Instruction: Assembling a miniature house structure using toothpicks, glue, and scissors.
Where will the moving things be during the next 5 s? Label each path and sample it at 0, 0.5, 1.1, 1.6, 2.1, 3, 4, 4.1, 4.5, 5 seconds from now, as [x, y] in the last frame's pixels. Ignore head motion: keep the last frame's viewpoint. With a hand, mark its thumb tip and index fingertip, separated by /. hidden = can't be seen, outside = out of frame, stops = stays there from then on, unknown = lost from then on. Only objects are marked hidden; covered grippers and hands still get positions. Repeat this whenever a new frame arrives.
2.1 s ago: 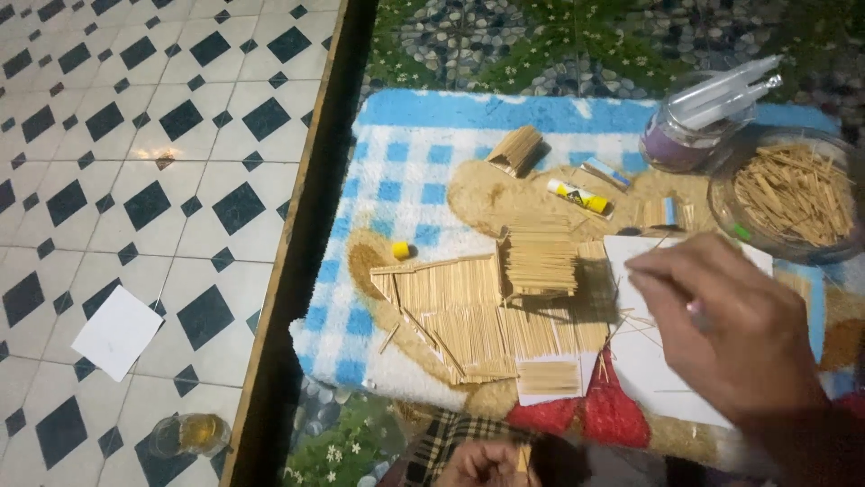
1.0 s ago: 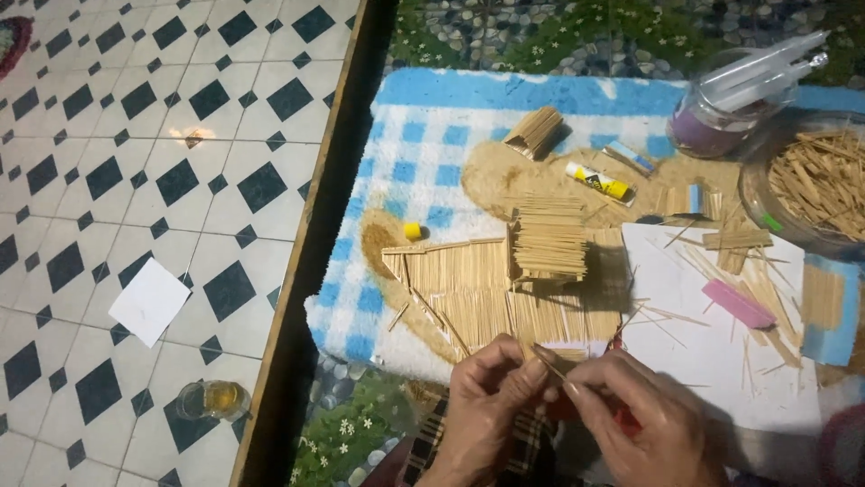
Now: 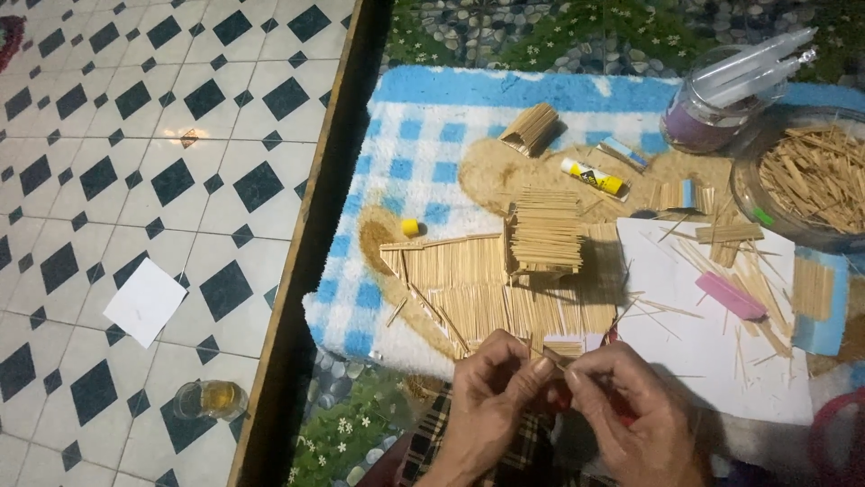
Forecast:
small bunch of toothpicks: [537, 353] [536, 355] [532, 350] [513, 338] [513, 349] [505, 389] stops
single toothpick: [557, 365] [552, 367] [549, 367] [560, 358] [542, 378] [550, 170] [532, 181] [533, 182] [532, 182] hidden
left hand: [547, 367]/[544, 373] [546, 372]/[548, 374] [543, 365]/[543, 366] [520, 348]/[520, 357] [523, 357]/[525, 370] [513, 399]/[512, 405] [513, 398]/[514, 402] [513, 398]/[515, 402] [514, 398]/[515, 402] [513, 405]/[515, 410]
right hand: [573, 387]/[569, 385] [567, 399]/[565, 399] [563, 395]/[557, 393] [573, 390]/[574, 369] [576, 401]/[558, 386] [586, 175]/[579, 162] [564, 182]/[556, 168] [565, 182]/[557, 168] [559, 183]/[553, 170] [640, 216]/[643, 207]

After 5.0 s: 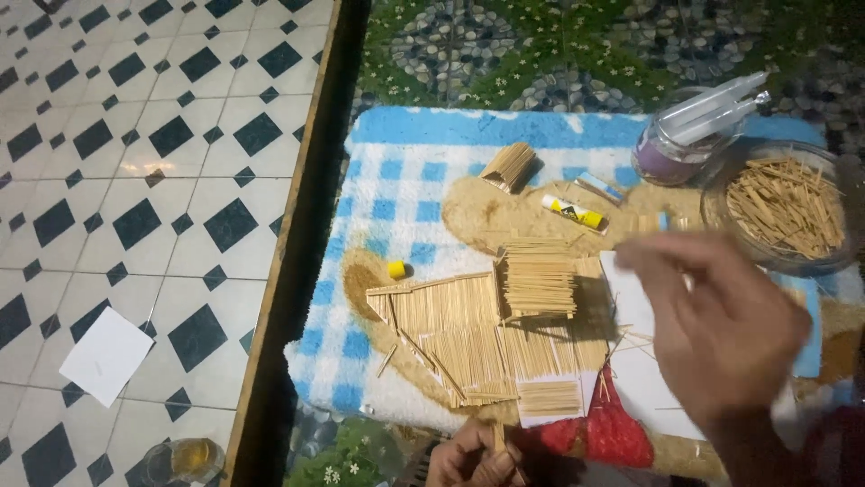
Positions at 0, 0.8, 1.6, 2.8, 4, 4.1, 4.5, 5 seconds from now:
small bunch of toothpicks: [499, 438] [511, 407] [482, 381] [486, 383] [483, 397] stops
single toothpick: hidden [541, 452] [621, 218] [614, 225] [540, 225] stops
left hand: [510, 454]/[512, 459] [531, 422]/[538, 429] [498, 396]/[504, 402] [502, 395]/[508, 400] [494, 411]/[502, 416] stops
right hand: [630, 267]/[633, 260] [610, 439]/[614, 433] [618, 251]/[615, 240] [621, 253]/[616, 240] [569, 234]/[562, 230] [569, 235]/[561, 230] [566, 234]/[561, 231] [592, 225]/[585, 215]

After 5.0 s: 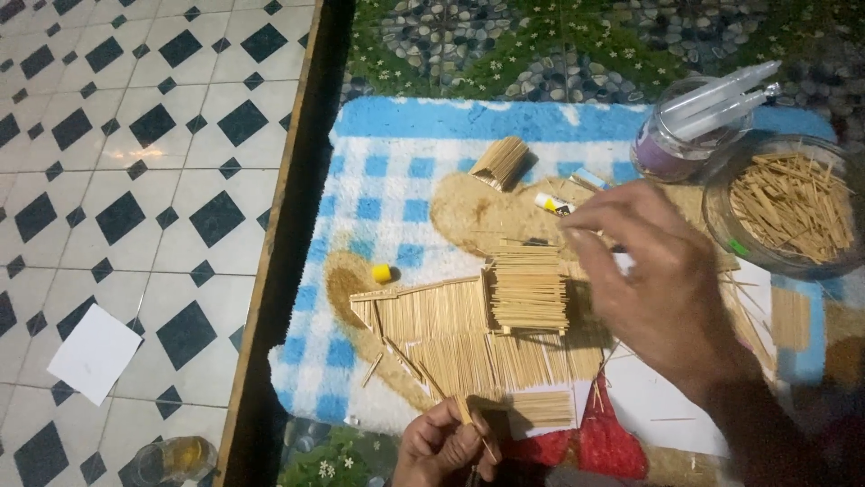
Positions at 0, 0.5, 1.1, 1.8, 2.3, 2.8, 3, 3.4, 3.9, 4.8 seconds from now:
small bunch of toothpicks: [465, 411] [489, 397] [507, 416] [493, 430] [492, 425] [491, 426] [492, 427] [490, 424] [474, 420] [442, 407]
single toothpick: hidden [520, 432] [537, 448] [525, 233] [514, 241] [518, 245] [518, 246] [520, 244] hidden hidden
left hand: [478, 425]/[486, 433] [507, 417]/[507, 418] [529, 440]/[532, 434] [506, 451]/[518, 455] [507, 445]/[514, 448] [505, 443]/[514, 448] [506, 445]/[516, 447] [503, 442]/[514, 445] [492, 441]/[502, 435] [455, 424]/[471, 424]
right hand: [579, 237]/[571, 228] [539, 452]/[541, 413] [549, 465]/[552, 456] [556, 227]/[553, 226] [547, 236]/[544, 235] [551, 241]/[546, 241] [551, 241]/[548, 242] [569, 229]/[566, 231] [575, 421]/[582, 422] [641, 297]/[640, 286]

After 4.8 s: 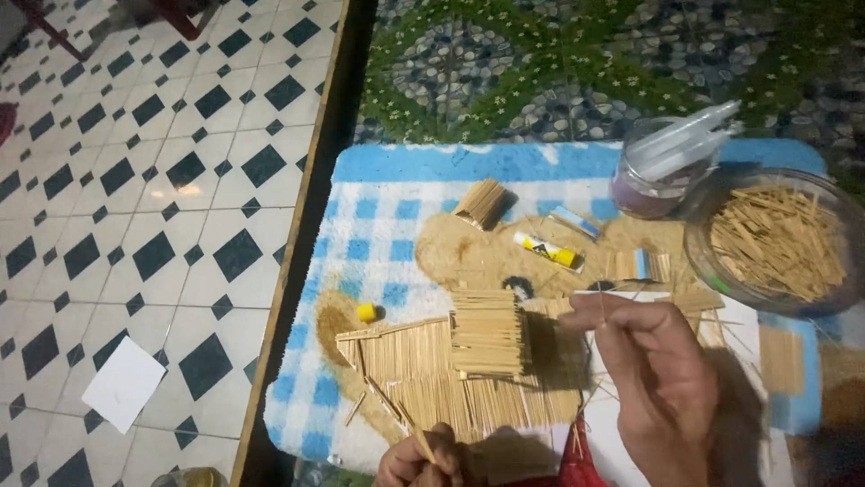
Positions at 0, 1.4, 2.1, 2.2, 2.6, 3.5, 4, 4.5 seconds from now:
small bunch of toothpicks: [424, 446] [410, 418] [410, 417] [408, 418] [409, 419] [408, 421] [410, 421] [442, 441]
single toothpick: [601, 303] [525, 270] [483, 276] [482, 278] [486, 281] [489, 283] [490, 283] hidden
left hand: [437, 465]/[453, 465] [424, 440]/[433, 438] [425, 437]/[431, 439] [425, 438]/[431, 440] [423, 439]/[432, 440] [424, 441]/[431, 441] [425, 441]/[434, 442] [456, 466]/[464, 473]
right hand: [603, 338]/[602, 327] [557, 296]/[543, 275] [515, 290]/[508, 277] [516, 288]/[509, 278] [519, 289]/[513, 281] [522, 293]/[516, 283] [525, 294]/[516, 281] [602, 358]/[601, 347]

